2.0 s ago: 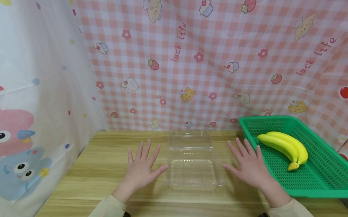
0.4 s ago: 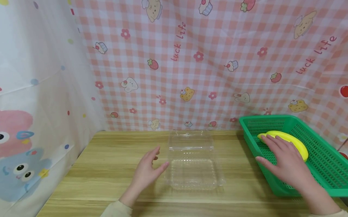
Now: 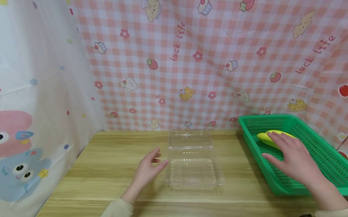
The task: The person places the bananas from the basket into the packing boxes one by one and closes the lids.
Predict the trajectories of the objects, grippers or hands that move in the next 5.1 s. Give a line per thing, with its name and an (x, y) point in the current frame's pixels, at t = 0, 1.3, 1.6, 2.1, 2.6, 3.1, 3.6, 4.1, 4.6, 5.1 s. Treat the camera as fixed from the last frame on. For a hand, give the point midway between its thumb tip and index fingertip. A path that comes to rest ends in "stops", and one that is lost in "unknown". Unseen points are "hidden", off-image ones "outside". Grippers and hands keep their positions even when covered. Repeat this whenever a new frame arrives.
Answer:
left hand: (164, 152) (166, 160) stops
right hand: (260, 143) (267, 132) (268, 130) (271, 125) (269, 124) (267, 124) (266, 125) (264, 126) (264, 129) (265, 132)

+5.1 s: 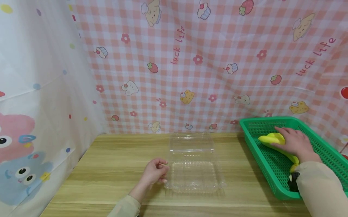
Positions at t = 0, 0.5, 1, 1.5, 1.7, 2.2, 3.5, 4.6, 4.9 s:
bunch of yellow bananas: (282, 145) (281, 144) (281, 145) (281, 145) (281, 145) (282, 145) (285, 145) (282, 135) (278, 132)
right hand: (267, 134) (267, 138) (267, 139) (267, 141) (267, 141) (267, 141) (271, 139) (266, 128) (261, 125)

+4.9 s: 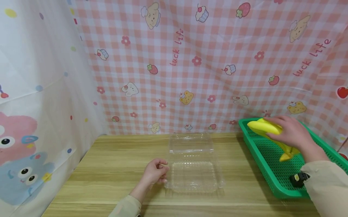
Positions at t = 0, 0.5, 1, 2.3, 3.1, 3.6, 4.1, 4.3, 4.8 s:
bunch of yellow bananas: (274, 131) (266, 129) (252, 129) (215, 144) (202, 154) (197, 160) (194, 166) (193, 168) (191, 171)
right hand: (260, 125) (252, 123) (238, 125) (204, 141) (192, 151) (188, 157) (185, 163) (184, 166) (182, 170)

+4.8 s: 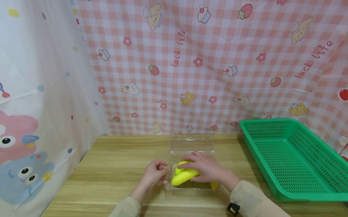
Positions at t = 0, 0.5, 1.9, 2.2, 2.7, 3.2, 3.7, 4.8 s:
clear plastic clamshell box: (190, 182) (190, 182) (190, 182) (190, 182) (190, 182) (190, 182) (190, 182) (196, 163)
left hand: (169, 165) (169, 165) (168, 165) (169, 165) (167, 161) (164, 151) (164, 145) (167, 143)
right hand: (183, 171) (182, 170) (197, 156) (202, 153) (212, 145) (217, 142) (219, 141) (214, 142)

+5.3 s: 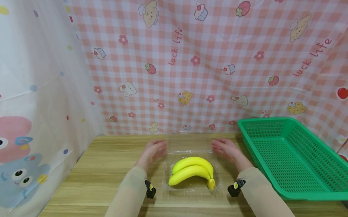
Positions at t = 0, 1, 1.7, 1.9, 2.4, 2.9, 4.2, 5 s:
left hand: (165, 140) (164, 136) (164, 138) (164, 139) (164, 142) (163, 147) (164, 160) (163, 163)
right hand: (211, 139) (212, 133) (213, 136) (214, 137) (214, 141) (215, 145) (216, 159) (216, 162)

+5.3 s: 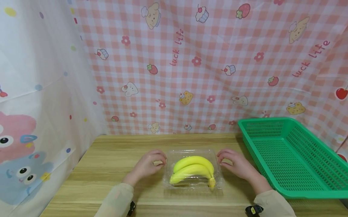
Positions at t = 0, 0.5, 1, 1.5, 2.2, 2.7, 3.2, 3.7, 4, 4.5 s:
left hand: (164, 162) (165, 163) (164, 164) (164, 167) (162, 166) (165, 172) (166, 174) stops
right hand: (217, 161) (218, 162) (217, 163) (217, 163) (219, 165) (219, 170) (217, 172) stops

